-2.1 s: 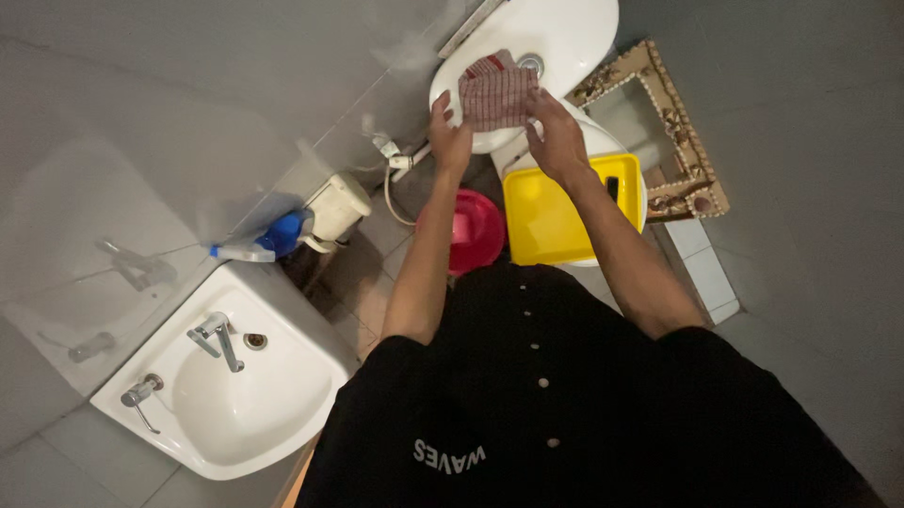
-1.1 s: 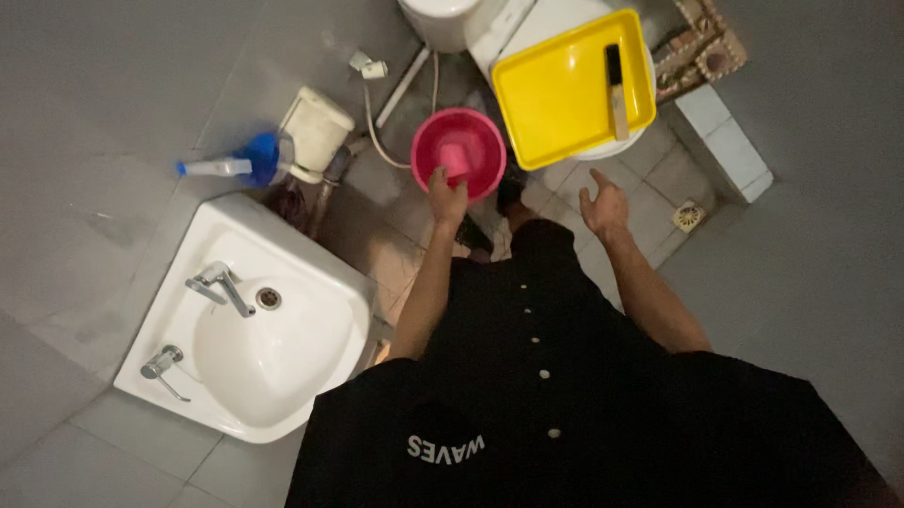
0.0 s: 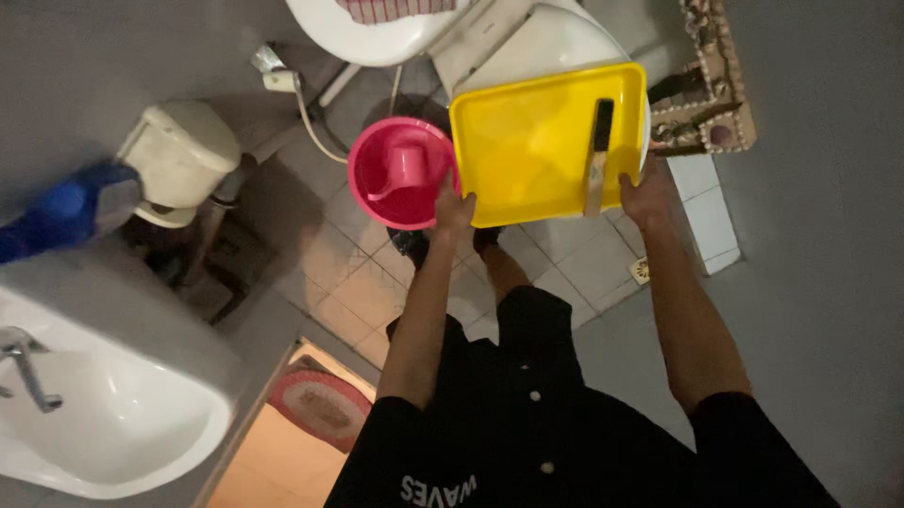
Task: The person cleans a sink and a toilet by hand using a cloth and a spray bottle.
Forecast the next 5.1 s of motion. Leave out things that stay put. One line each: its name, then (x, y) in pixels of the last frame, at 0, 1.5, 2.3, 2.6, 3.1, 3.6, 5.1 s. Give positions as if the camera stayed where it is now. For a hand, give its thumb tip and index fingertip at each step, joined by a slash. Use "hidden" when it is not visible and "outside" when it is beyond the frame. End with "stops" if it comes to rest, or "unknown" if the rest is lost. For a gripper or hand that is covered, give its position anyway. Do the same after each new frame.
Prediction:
yellow plastic tray with a brush: (548, 145) (360, 198) (341, 215) (340, 198) (365, 162) (375, 160) (326, 120)
left hand: (474, 192)/(460, 162) (300, 246)/(285, 239) (294, 263)/(279, 256) (295, 250)/(282, 242) (318, 210)/(304, 199) (314, 201)/(307, 193) outside
right hand: (623, 177)/(642, 157) (402, 197)/(415, 183) (386, 214)/(390, 198) (386, 194)/(391, 176) (407, 148)/(415, 133) (427, 131)/(444, 119) outside

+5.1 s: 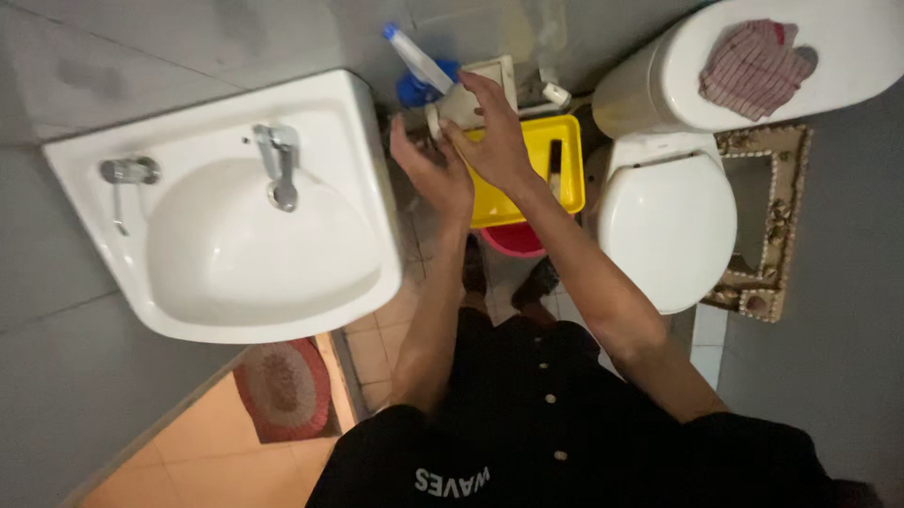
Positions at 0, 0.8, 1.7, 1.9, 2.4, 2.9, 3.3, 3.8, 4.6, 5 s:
red checked cloth: (754, 68) (754, 68) (722, 58) (707, 63) (736, 139) (660, 206) (672, 213) (654, 222) stops
blue spray bottle: (427, 76) (681, 150) (866, 191) (878, 193) (883, 189) (890, 189) (877, 184) (890, 147) (837, 130) (833, 131)
left hand: (442, 139)/(399, 119) (653, 169)/(656, 136) (728, 71)/(717, 35) (706, 66)/(693, 30) (747, 133)/(759, 108) (696, 181)/(689, 174) (707, 179)/(690, 177) (807, 132)/(802, 123) (887, 80)/(836, 89) (885, 78)/(817, 84)
right hand: (443, 122)/(459, 70) (666, 142)/(690, 129) (890, 154)/(896, 139) (900, 154)/outside (899, 142)/outside (890, 153)/outside (875, 153)/(898, 148) (891, 102)/outside (853, 68)/(865, 71) (843, 61)/(861, 75)

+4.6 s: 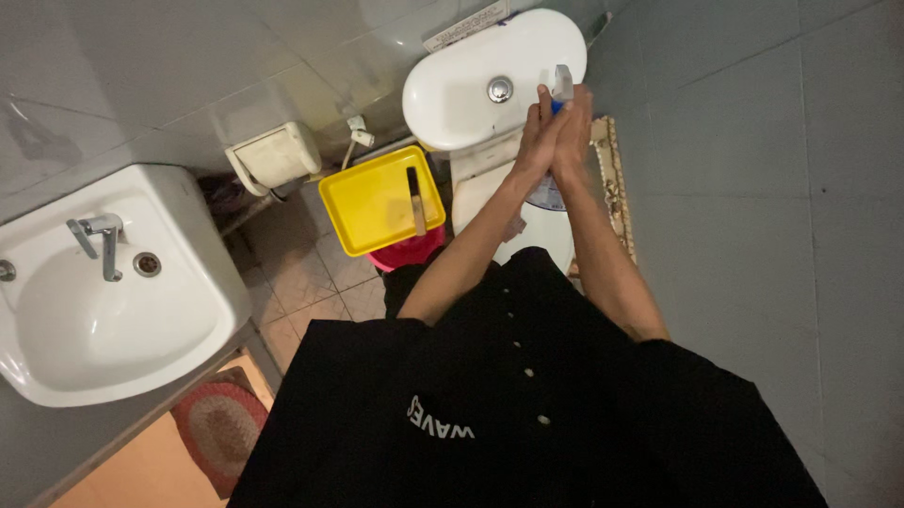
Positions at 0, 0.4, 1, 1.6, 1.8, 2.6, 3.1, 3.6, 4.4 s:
blue spray bottle: (555, 144) (554, 145) (536, 144) (481, 149) (472, 155) (450, 172) (464, 180) (499, 183) (578, 150)
left hand: (566, 105)/(556, 110) (565, 104)/(545, 106) (545, 102)/(521, 91) (491, 111)/(471, 108) (492, 132)/(461, 113) (466, 148)/(430, 127) (479, 156)/(444, 138) (521, 161)/(486, 141) (623, 124)/(578, 93)
right hand: (549, 96)/(563, 96) (539, 92)/(563, 98) (519, 91)/(542, 101) (457, 100)/(488, 99) (451, 107)/(479, 116) (427, 125)/(456, 128) (443, 137)/(470, 136) (481, 142)/(503, 136) (586, 124)/(604, 111)

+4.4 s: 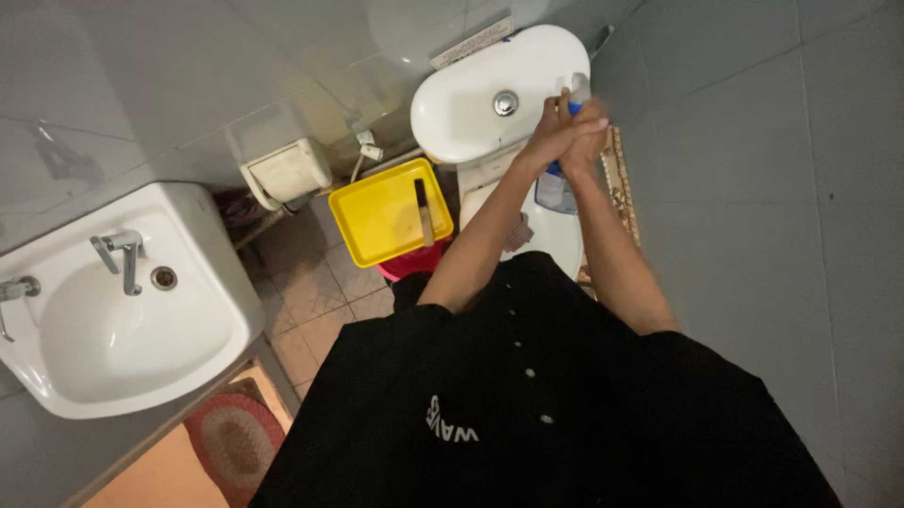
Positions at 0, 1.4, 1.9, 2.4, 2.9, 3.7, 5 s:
blue spray bottle: (564, 152) (382, 251) (284, 244) (195, 199) (200, 180) (205, 166) (243, 193)
left hand: (603, 124)/(561, 97) (375, 273)/(357, 254) (278, 264)/(251, 245) (194, 219)/(165, 196) (197, 197)/(175, 176) (204, 190)/(165, 173) (268, 253)/(221, 239)
right hand: (572, 127)/(588, 114) (346, 275)/(353, 246) (254, 273)/(251, 248) (163, 223)/(151, 199) (184, 205)/(160, 175) (234, 218)/(215, 179) (424, 251)/(435, 227)

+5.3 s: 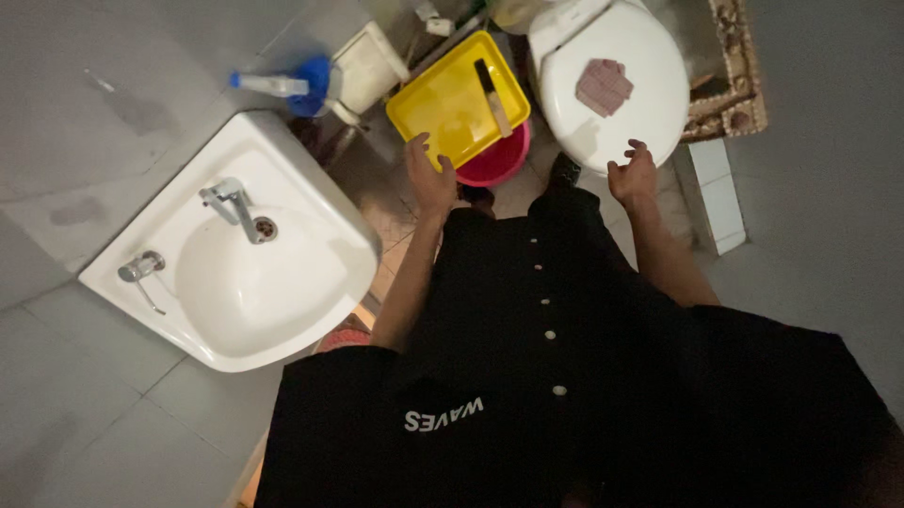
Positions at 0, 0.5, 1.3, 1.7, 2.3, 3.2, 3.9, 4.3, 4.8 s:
red checked cloth: (603, 87) (603, 87) (603, 87) (597, 143) (597, 161) (583, 4) outside outside outside
left hand: (442, 155)/(425, 131) (552, 148)/(545, 122) (593, 154)/(582, 133) (591, 143)/(582, 119) (596, 134)/(595, 133) (581, 0)/outside outside outside outside
right hand: (610, 162)/(631, 140) (667, 160)/(688, 136) (672, 170)/(687, 143) (635, 138)/(646, 111) (631, 133)/(633, 129) outside outside outside outside

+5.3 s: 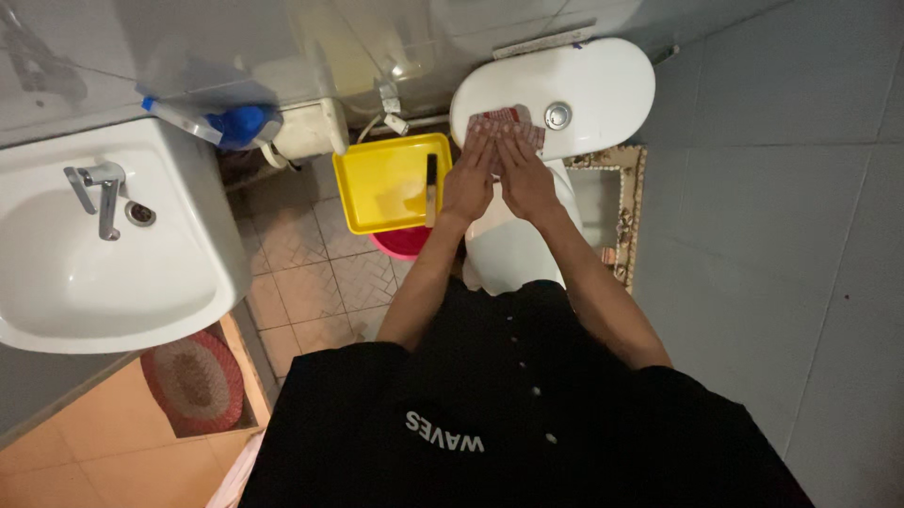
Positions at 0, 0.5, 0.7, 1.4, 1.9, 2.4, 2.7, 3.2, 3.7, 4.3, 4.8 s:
red checked cloth: (504, 134) (504, 88) (505, 90) (500, 121) (510, 80) (501, 124) (499, 129) (506, 77) (501, 97) (495, 119) (503, 81)
left hand: (485, 171)/(492, 129) (488, 119)/(492, 81) (488, 124)/(493, 88) (486, 155)/(490, 119) (489, 116)/(498, 77) (480, 163)/(488, 122) (479, 167)/(489, 127) (489, 109)/(495, 75) (481, 131)/(490, 91) (480, 152)/(482, 117) (485, 112)/(490, 75)
right hand: (503, 169)/(500, 133) (501, 123)/(500, 88) (502, 130)/(501, 91) (498, 159)/(498, 122) (506, 117)/(507, 79) (506, 163)/(496, 122) (504, 167)/(494, 130) (507, 120)/(501, 79) (507, 138)/(496, 97) (501, 160)/(491, 121) (504, 125)/(500, 81)

